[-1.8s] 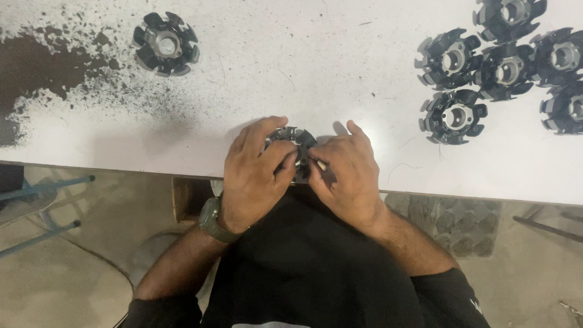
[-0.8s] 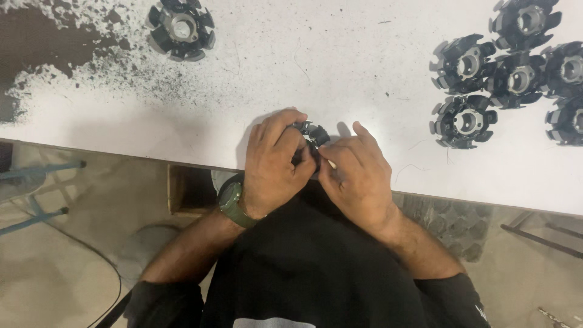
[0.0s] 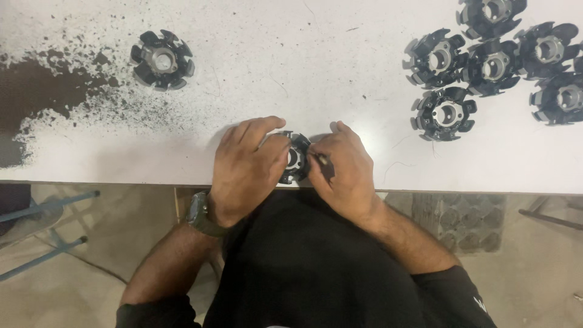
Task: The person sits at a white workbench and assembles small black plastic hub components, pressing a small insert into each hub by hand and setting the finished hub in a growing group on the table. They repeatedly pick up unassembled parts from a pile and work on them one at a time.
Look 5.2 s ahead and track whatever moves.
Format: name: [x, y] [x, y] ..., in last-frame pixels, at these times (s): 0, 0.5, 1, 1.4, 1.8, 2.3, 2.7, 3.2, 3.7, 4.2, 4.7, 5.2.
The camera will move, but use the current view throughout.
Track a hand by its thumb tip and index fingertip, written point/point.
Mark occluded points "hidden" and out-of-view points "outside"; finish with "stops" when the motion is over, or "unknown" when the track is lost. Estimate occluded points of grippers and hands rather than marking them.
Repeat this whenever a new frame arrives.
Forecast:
black finned hub with metal center: [290, 158] [295, 162] [298, 164] [301, 163] [301, 163] [381, 60] stops
black finned hub with metal center: [162, 60] [162, 60] [162, 60] [162, 60] [162, 60] [165, 58] [261, 146] [290, 154] stops
small pale-handled pick tool: [320, 159] [321, 167] [315, 169] [316, 169] [339, 154] [375, 131] [353, 154] [323, 165] [317, 164] [319, 166] [323, 163] [320, 154]
left hand: [285, 150]/[283, 140] [285, 153]/[283, 141] [285, 158]/[281, 148] [284, 160]/[282, 150] [287, 167]/[285, 158] [201, 69]/outside [281, 172]/[272, 99] [294, 158]/[290, 140] [292, 162]/[290, 153] [293, 153]/[290, 149] [283, 152]/[272, 144] [285, 152]/[276, 141]
right hand: [311, 157]/[315, 149] [311, 164]/[315, 156] [307, 166]/[310, 160] [308, 166]/[311, 161] [308, 166]/[309, 163] [374, 133]/[382, 127] [348, 156]/[357, 147] [317, 165]/[321, 157] [312, 163]/[313, 153] [313, 162]/[313, 154] [318, 160]/[320, 152] [314, 153]/[318, 145]

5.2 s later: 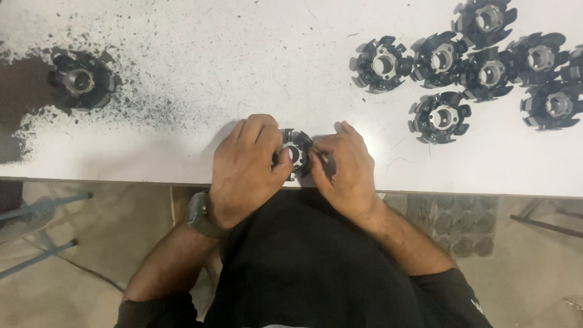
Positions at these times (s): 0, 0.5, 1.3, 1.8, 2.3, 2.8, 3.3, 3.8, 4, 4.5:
black finned hub with metal center: [289, 154] [292, 159] [296, 160] [301, 159] [302, 158] [303, 157] [304, 157] [305, 156] [305, 156] [317, 152]
small pale-handled pick tool: [321, 155] [318, 153] [314, 169] [316, 169] [316, 171] [315, 170] [318, 169] [319, 169] [318, 170] [331, 162]
left hand: [286, 153]/[277, 142] [287, 156]/[288, 146] [284, 155]/[282, 146] [285, 159]/[283, 149] [290, 156]/[286, 150] [286, 160]/[284, 150] [288, 161]/[286, 149] [289, 161]/[287, 150] [287, 161]/[285, 151] [261, 143]/[252, 133]
right hand: [314, 154]/[319, 146] [312, 158]/[315, 145] [307, 167]/[310, 161] [309, 166]/[311, 161] [309, 167]/[313, 163] [307, 167]/[311, 164] [311, 166]/[315, 162] [311, 166]/[316, 161] [311, 166]/[315, 162] [325, 157]/[325, 153]

